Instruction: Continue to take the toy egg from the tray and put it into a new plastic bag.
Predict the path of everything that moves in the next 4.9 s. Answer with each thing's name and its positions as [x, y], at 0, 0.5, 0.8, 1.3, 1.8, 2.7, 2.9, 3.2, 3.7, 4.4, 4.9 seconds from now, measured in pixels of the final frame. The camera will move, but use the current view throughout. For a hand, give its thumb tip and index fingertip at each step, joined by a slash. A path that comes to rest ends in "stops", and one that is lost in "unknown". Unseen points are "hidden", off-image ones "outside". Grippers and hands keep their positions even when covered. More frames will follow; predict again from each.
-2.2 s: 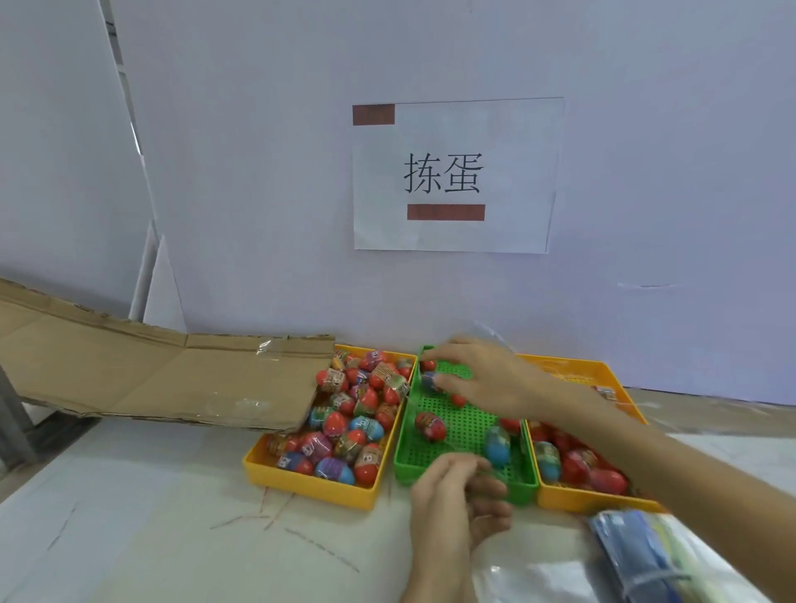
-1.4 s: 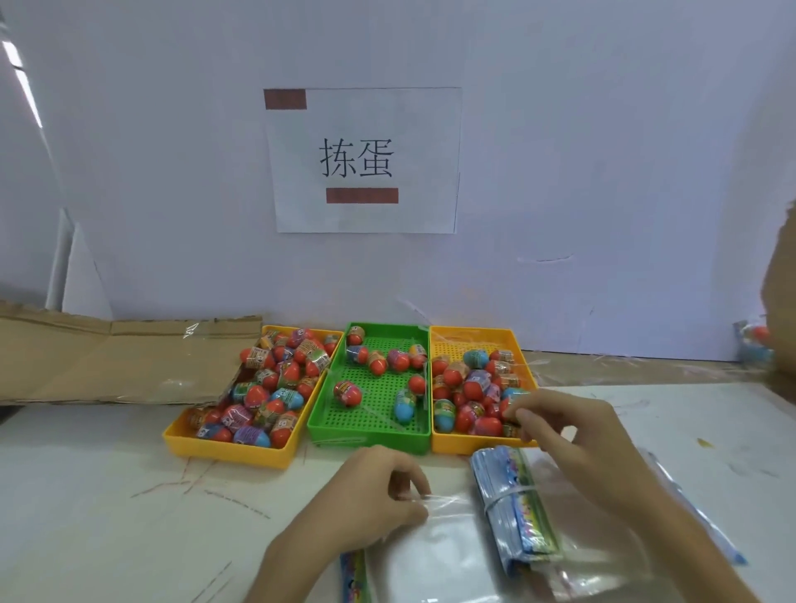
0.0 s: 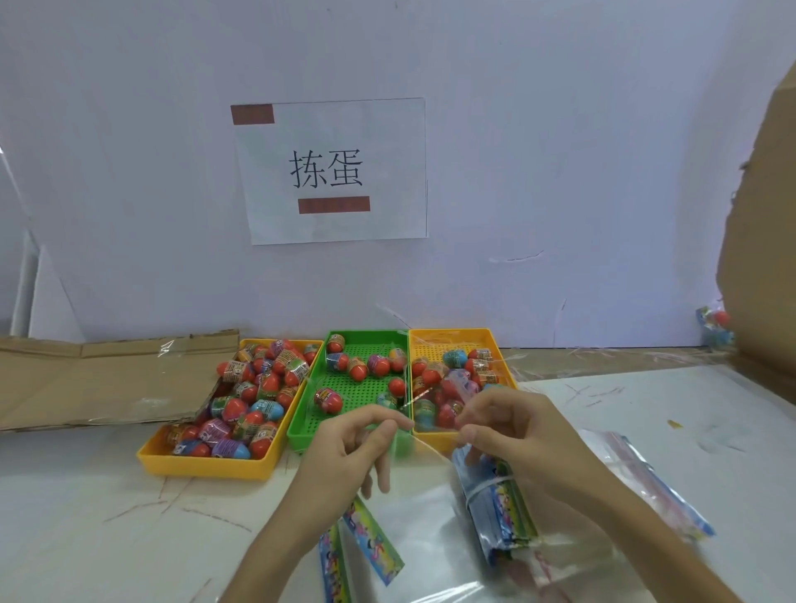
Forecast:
clear plastic bag with colorful header: [417, 485] [432, 491] [439, 503] [440, 495] [435, 500] [417, 493] [419, 483] [414, 479] [411, 489] [397, 490] [405, 498]
red toy egg with purple wrapper: hidden hidden hidden hidden hidden [472, 369] [443, 375] [426, 413] [425, 428] [424, 440] [422, 455]
red toy egg with green wrapper: hidden hidden hidden hidden hidden [502, 375] [481, 374] [456, 405] [451, 419] [455, 424] [448, 436]
left hand: [393, 417]/[415, 424] [397, 427]/[405, 410] [452, 466]/[455, 433] [451, 494]/[450, 492] [469, 494]/[473, 468] [444, 474]/[458, 448] [444, 471]/[456, 445] [441, 471]/[455, 453] [447, 479]/[464, 456] [448, 473]/[459, 460] [461, 493]/[453, 481]
right hand: [460, 428]/[462, 427] [471, 430]/[471, 425] [455, 433]/[450, 432] [459, 438]/[445, 441] [482, 408]/[484, 371] [474, 379]/[472, 361] [450, 389]/[452, 360] [437, 421]/[424, 395] [437, 433]/[415, 408] [441, 441]/[416, 421] [431, 452]/[412, 435]

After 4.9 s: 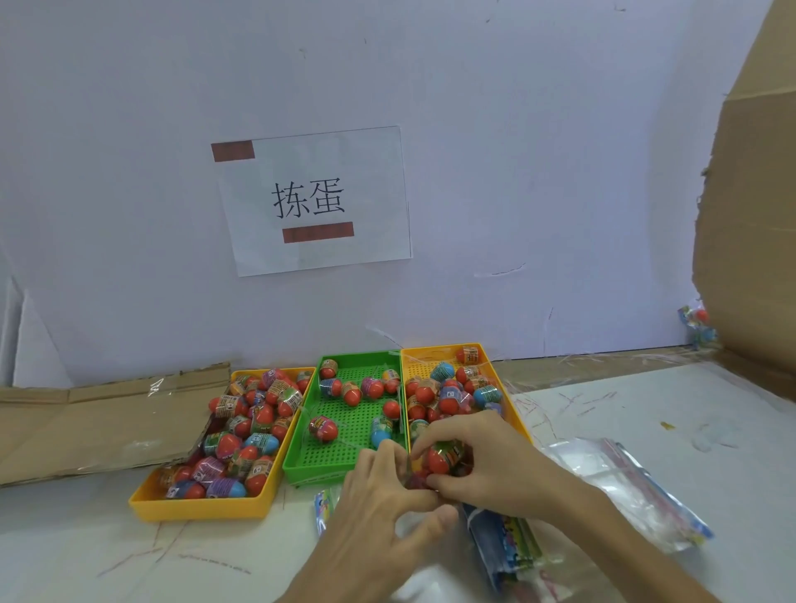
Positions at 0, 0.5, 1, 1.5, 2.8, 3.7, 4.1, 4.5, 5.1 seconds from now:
clear plastic bag with colorful header: [408, 522] [400, 512] [398, 507] [399, 502] [352, 554] [372, 546] [376, 540] [380, 538] [382, 519]
red toy egg with purple wrapper: [419, 479] [425, 498] [425, 498] [413, 488] [369, 528] [382, 510] [401, 515] [404, 519] [401, 507]
red toy egg with green wrapper: hidden hidden [423, 439] [423, 440] [396, 494] [390, 470] [384, 494] [377, 486] [376, 477]
red toy egg with green wrapper: [444, 458] [467, 418] [458, 417] [454, 428] [426, 471] [431, 453] [422, 467] [427, 455] [411, 438]
left hand: [460, 517]/[453, 502] [447, 495]/[454, 458] [419, 496]/[440, 496] [409, 482]/[431, 462] [387, 524]/[352, 469] [403, 537]/[390, 455] [412, 537]/[404, 463] [414, 499]/[411, 473] [401, 477]/[409, 466]
right hand: [429, 476]/[408, 459] [439, 435]/[436, 419] [428, 434]/[429, 417] [421, 440]/[427, 427] [408, 491]/[401, 476] [406, 468]/[399, 453] [408, 483]/[389, 463] [402, 469]/[391, 451] [409, 436]/[407, 419]

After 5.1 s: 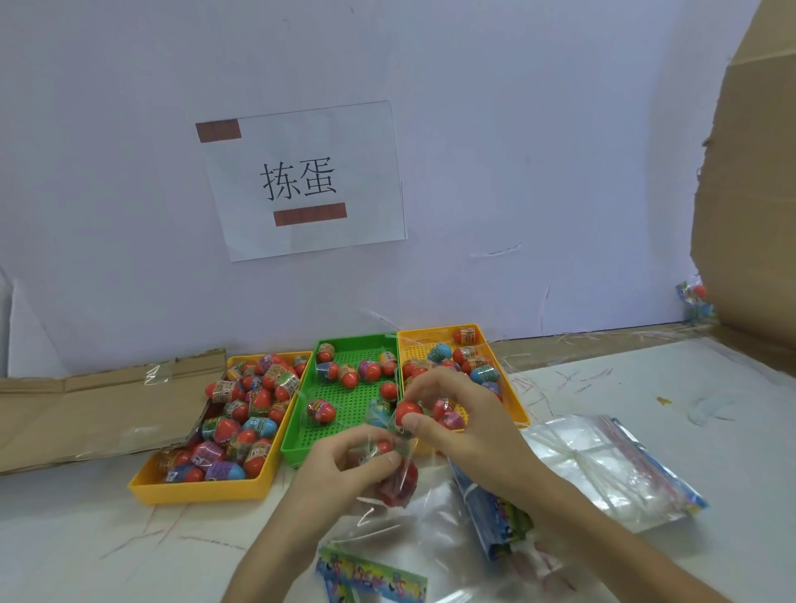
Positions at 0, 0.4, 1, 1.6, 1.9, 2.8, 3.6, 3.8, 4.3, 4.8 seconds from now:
clear plastic bag with colorful header: [379, 497] [380, 490] [382, 482] [384, 451] [376, 434] [378, 419] [405, 419] [403, 414] [368, 407] [378, 411]
red toy egg with purple wrapper: [398, 485] [393, 477] [394, 500] [404, 468] [407, 453] [407, 434] [421, 441] [416, 434] [390, 416] [390, 403]
red toy egg with green wrapper: [373, 456] [368, 448] [371, 479] [364, 475] [362, 468] [362, 455] [379, 435] [375, 431] [348, 429] [363, 422]
red toy egg with green wrapper: [407, 418] [408, 416] [402, 449] [389, 432] [386, 424] [388, 405] [410, 408] [403, 404] [373, 392] [361, 383]
left hand: [398, 456]/[405, 445] [391, 446]/[390, 426] [387, 440]/[391, 424] [379, 440]/[378, 431] [383, 433]/[372, 414] [371, 414]/[382, 411] [401, 441]/[396, 412] [400, 437]/[397, 412] [380, 435]/[379, 406] [380, 412]/[391, 403]
right hand: [405, 416]/[402, 399] [406, 407]/[408, 400] [392, 462]/[401, 446] [395, 422]/[417, 355] [382, 461]/[386, 393] [387, 438]/[389, 409] [402, 404]/[416, 398] [401, 403]/[406, 373] [399, 416]/[404, 404] [405, 402]/[407, 406]

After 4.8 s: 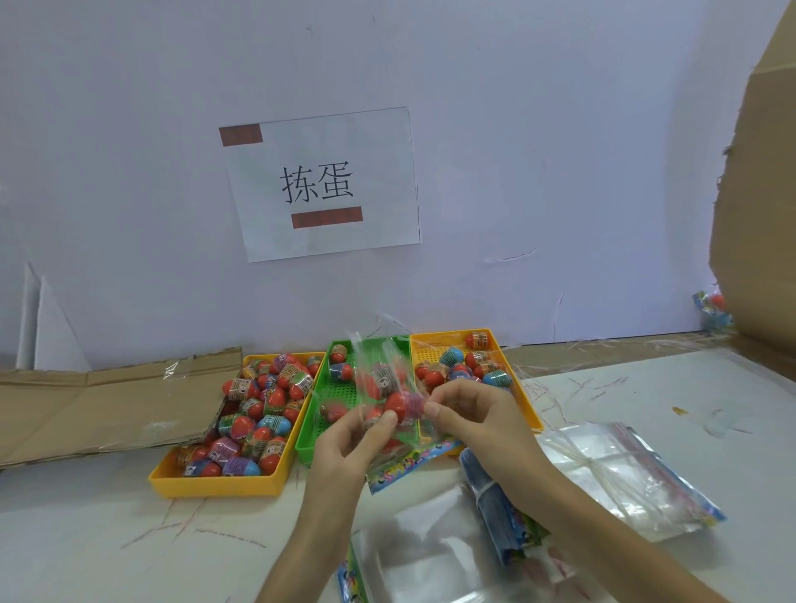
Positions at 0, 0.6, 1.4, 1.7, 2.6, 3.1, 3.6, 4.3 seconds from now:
clear plastic bag with colorful header: [393, 413] [405, 410] [419, 428] [415, 431] [392, 430] [418, 441] [423, 441] [423, 437]
red toy egg with purple wrapper: [405, 405] [425, 421] [441, 444] [437, 450] [412, 450] [424, 472] [422, 477] [422, 470]
red toy egg with green wrapper: [378, 423] [385, 429] [408, 459] [406, 466] [382, 462] [388, 457] [391, 461] [382, 453]
red toy egg with green wrapper: [377, 384] [401, 393] [404, 410] [402, 416] [391, 419] [405, 428] [412, 436] [402, 433]
red toy egg with pink wrapper: hidden hidden hidden hidden [469, 422] [458, 362] [444, 378] [446, 393]
left hand: [395, 414]/[406, 405] [415, 418]/[412, 403] [417, 434]/[422, 417] [413, 424]/[424, 413] [380, 409]/[400, 417] [420, 430]/[420, 437] [428, 438]/[421, 443] [409, 427]/[417, 442]
right hand: [420, 404]/[422, 408] [407, 421]/[417, 388] [419, 409]/[419, 401] [416, 414]/[414, 408] [457, 424]/[456, 414] [479, 350]/[464, 345] [457, 368]/[449, 359] [453, 379]/[449, 381]

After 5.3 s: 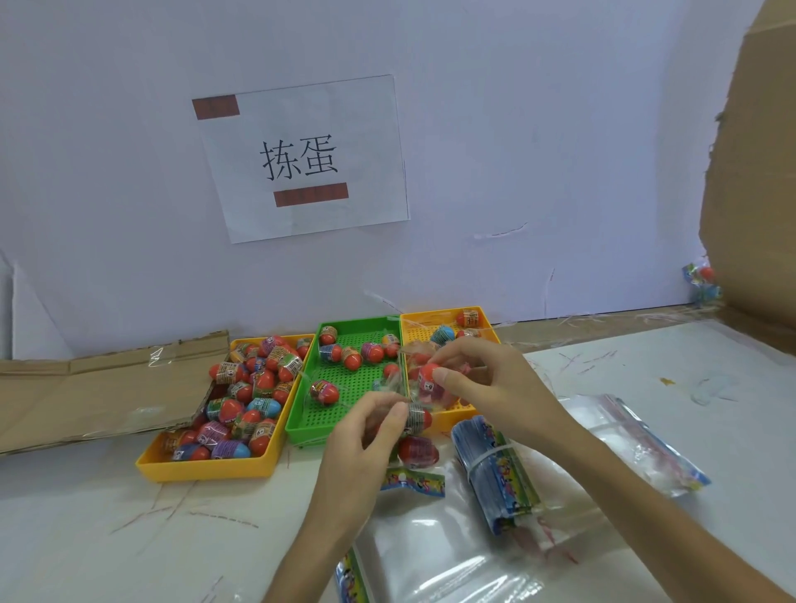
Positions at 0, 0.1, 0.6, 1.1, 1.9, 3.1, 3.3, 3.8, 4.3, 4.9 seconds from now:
clear plastic bag with colorful header: [420, 420] [421, 420] [416, 430] [394, 417] [390, 412] [420, 413] [425, 411] [408, 426] [402, 422] [389, 414]
red toy egg with purple wrapper: [418, 453] [424, 454] [426, 458] [413, 441] [419, 433] [438, 441] [441, 443] [432, 460] [428, 450] [427, 437]
red toy egg with green wrapper: [383, 437] [384, 437] [379, 439] [379, 447] [388, 445] [397, 427] [400, 427] [402, 473] [396, 459] [388, 444]
red toy egg with green wrapper: [414, 419] [416, 419] [425, 432] [397, 412] [402, 410] [426, 418] [427, 416] hidden hidden [412, 401]
red toy egg with pink wrapper: [429, 380] [428, 379] [399, 410] [373, 394] [368, 390] [416, 382] [419, 381] [396, 405] [391, 408] [374, 391]
left hand: [405, 407]/[415, 405] [418, 414]/[417, 406] [419, 418]/[420, 408] [388, 396]/[393, 385] [387, 401]/[386, 376] [430, 429]/[411, 386] [437, 427]/[412, 385] [443, 444]/[428, 421] [431, 437]/[420, 413] [385, 395]/[383, 373]
right hand: [434, 369]/[429, 367] [433, 368]/[426, 364] [413, 389]/[404, 398] [400, 408]/[425, 336] [398, 397]/[397, 367] [412, 377]/[417, 356] [413, 378]/[431, 361] [392, 417]/[411, 374] [402, 392]/[409, 392] [392, 423]/[397, 397]

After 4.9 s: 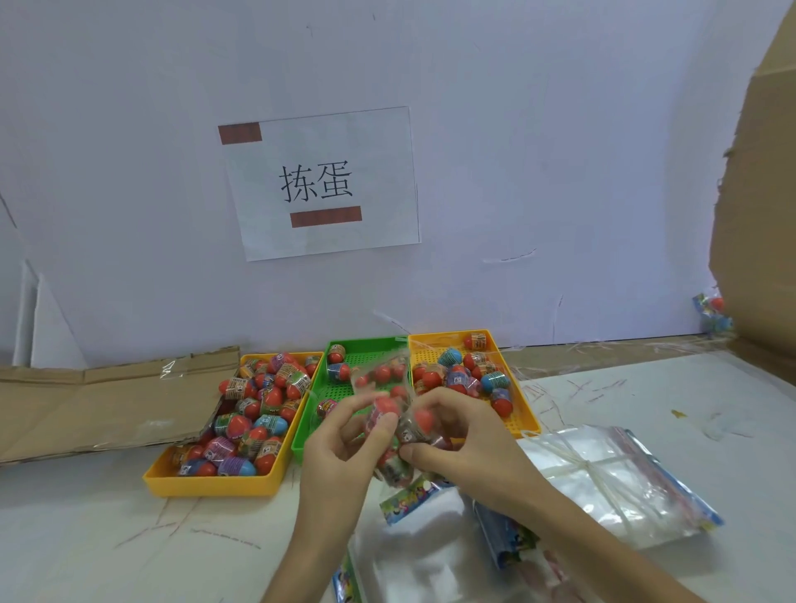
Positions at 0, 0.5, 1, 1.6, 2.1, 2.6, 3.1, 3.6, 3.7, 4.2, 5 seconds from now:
clear plastic bag with colorful header: [396, 438] [420, 421] [418, 444] [420, 444] [416, 468] [426, 466] [374, 433] [360, 439] [348, 442] [340, 444] [414, 468]
red toy egg with purple wrapper: [433, 463] [432, 452] [430, 477] [429, 473] [433, 494] [444, 492] [402, 445] [391, 447] [384, 450] [380, 455] [441, 485]
red toy egg with green wrapper: [394, 469] [395, 471] [396, 473] [396, 472] [397, 495] [407, 495] [371, 473] [365, 480] [356, 482] [349, 486] [406, 501]
red toy egg with green wrapper: [419, 425] [419, 422] [439, 447] [440, 455] [432, 469] [441, 463] [381, 422] [363, 433] [355, 429] [354, 438] [418, 459]
red toy egg with pink wrapper: [382, 414] [404, 411] [402, 425] [410, 435] [400, 457] [408, 447] [351, 436] [336, 448] [327, 448] [319, 452] [391, 458]
left hand: [393, 418]/[391, 397] [420, 446]/[415, 421] [407, 426]/[417, 417] [397, 423]/[412, 416] [380, 413]/[395, 409] [435, 437]/[433, 418] [353, 408]/[363, 399] [343, 402]/[361, 398] [331, 401]/[346, 395] [324, 396]/[331, 389] [411, 437]/[404, 397]
right hand: [398, 447]/[404, 421] [414, 410]/[426, 377] [416, 409]/[417, 407] [438, 392]/[439, 406] [430, 400]/[433, 416] [439, 385]/[424, 392] [415, 407]/[423, 416] [402, 437]/[415, 440] [403, 439]/[412, 443] [406, 454]/[398, 441] [404, 432]/[404, 418]

